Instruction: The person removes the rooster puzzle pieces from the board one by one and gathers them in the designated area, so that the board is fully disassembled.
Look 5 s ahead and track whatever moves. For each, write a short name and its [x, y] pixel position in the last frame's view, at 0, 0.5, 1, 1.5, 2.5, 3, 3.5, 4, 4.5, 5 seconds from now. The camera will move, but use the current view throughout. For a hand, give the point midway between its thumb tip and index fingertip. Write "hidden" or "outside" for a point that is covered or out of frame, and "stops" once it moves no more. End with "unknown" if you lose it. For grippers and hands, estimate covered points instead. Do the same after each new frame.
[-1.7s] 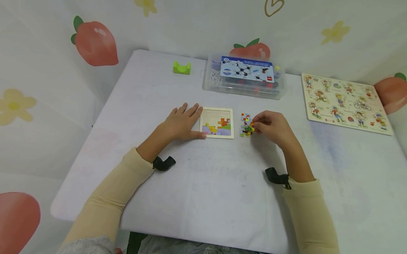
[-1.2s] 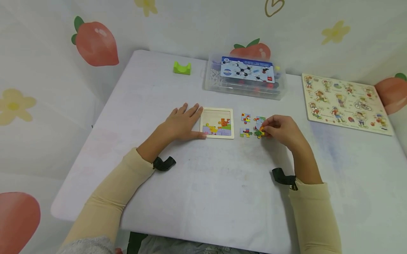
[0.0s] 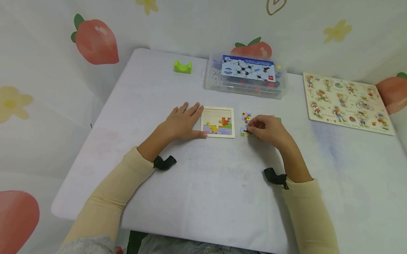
orange puzzle piece with green corner: [225, 121] [225, 121] [224, 121] [225, 121] [233, 119] [245, 124] [255, 128] [272, 130] [276, 133] [277, 135]
right hand: [248, 128] [226, 126] [227, 125] [224, 121] [236, 118] [248, 124] [258, 126] [276, 128] [279, 132] [280, 133]

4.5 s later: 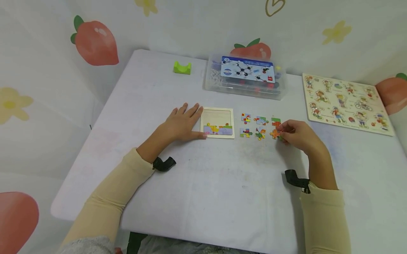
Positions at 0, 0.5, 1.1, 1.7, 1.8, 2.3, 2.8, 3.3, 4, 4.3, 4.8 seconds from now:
right hand: [279, 133] [279, 134] [275, 130] [219, 129] [213, 131] [210, 131] [208, 136] [204, 136] [203, 133] [204, 127] [211, 123]

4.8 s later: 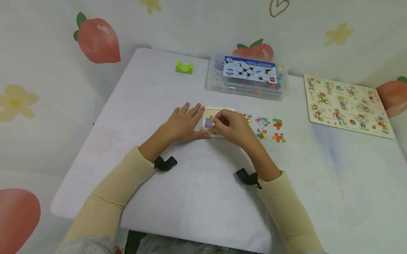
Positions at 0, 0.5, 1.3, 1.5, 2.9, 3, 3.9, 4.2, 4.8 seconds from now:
purple puzzle piece with pink corner: [210, 123] [232, 135] [245, 145] [245, 145] [246, 146] stops
right hand: [213, 122] [236, 135] [250, 146] [249, 146] [243, 149] [242, 148] [218, 134] [218, 132] [219, 129]

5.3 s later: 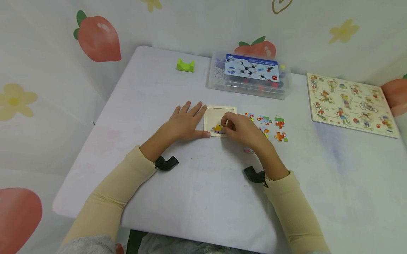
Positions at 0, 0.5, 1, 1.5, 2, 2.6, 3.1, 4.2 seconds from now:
yellow and purple puzzle piece: [218, 129] [218, 130] [221, 131] [233, 132] [251, 137] [263, 147] stops
right hand: [222, 128] [222, 131] [224, 132] [237, 135] [255, 139] [265, 147] [264, 148] [262, 149]

